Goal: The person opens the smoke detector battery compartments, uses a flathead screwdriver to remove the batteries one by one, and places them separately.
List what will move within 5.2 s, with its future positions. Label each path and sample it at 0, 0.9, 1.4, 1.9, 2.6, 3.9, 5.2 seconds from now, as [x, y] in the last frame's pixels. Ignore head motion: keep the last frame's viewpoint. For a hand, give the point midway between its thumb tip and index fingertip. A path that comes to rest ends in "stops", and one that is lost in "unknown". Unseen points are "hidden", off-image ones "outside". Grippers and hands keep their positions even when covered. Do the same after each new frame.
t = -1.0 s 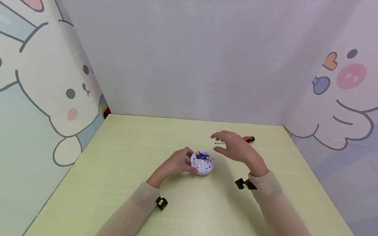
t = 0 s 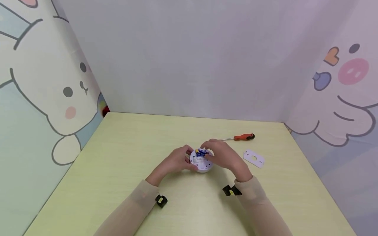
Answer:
blue and gold battery: [203, 155] [204, 154] [204, 154] [205, 155] [207, 153] [231, 145] [232, 147]
right hand: [204, 155] [204, 157] [204, 158] [204, 157] [207, 156] [233, 147] [235, 148]

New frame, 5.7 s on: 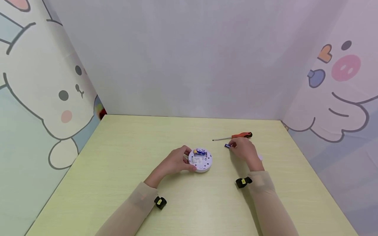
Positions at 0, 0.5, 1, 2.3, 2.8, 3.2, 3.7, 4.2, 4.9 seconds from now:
right hand: [231, 148] [232, 147] [234, 146] [216, 142] [205, 150] [201, 153] stops

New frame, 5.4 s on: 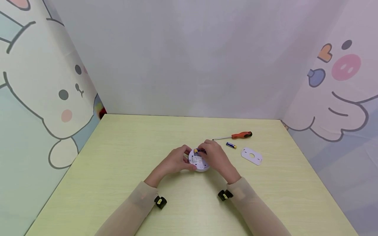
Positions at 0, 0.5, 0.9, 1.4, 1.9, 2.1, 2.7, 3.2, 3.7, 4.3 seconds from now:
blue and gold battery: [199, 150] [206, 144] [219, 141] [229, 146] stops
right hand: [198, 154] [205, 148] [220, 145] [230, 149] [230, 150] [231, 150] [232, 146] [242, 145] [249, 151] [252, 155]

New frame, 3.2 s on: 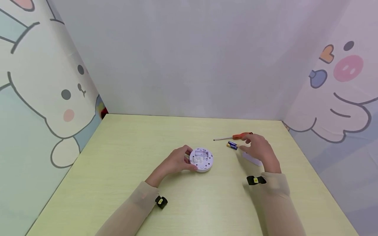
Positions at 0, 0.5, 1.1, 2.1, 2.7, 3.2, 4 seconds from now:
right hand: [243, 145] [250, 151] [253, 156] stops

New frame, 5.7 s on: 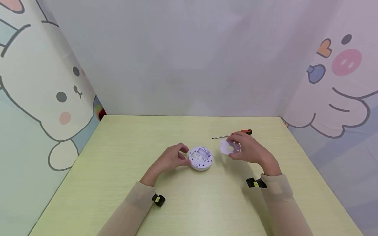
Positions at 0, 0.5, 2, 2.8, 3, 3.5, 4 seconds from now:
white battery cover plate: [230, 147] [231, 148] [218, 148] [206, 153] [205, 154] [203, 155] [202, 156]
right hand: [230, 150] [231, 149] [217, 150] [204, 155] [203, 156] [201, 158] [200, 159]

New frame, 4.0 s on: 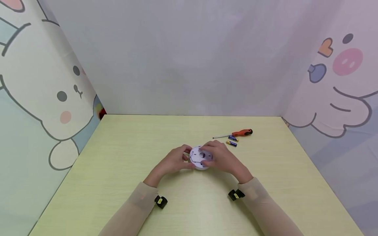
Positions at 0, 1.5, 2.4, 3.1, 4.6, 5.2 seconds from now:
right hand: [201, 159] [200, 160] [209, 159] stops

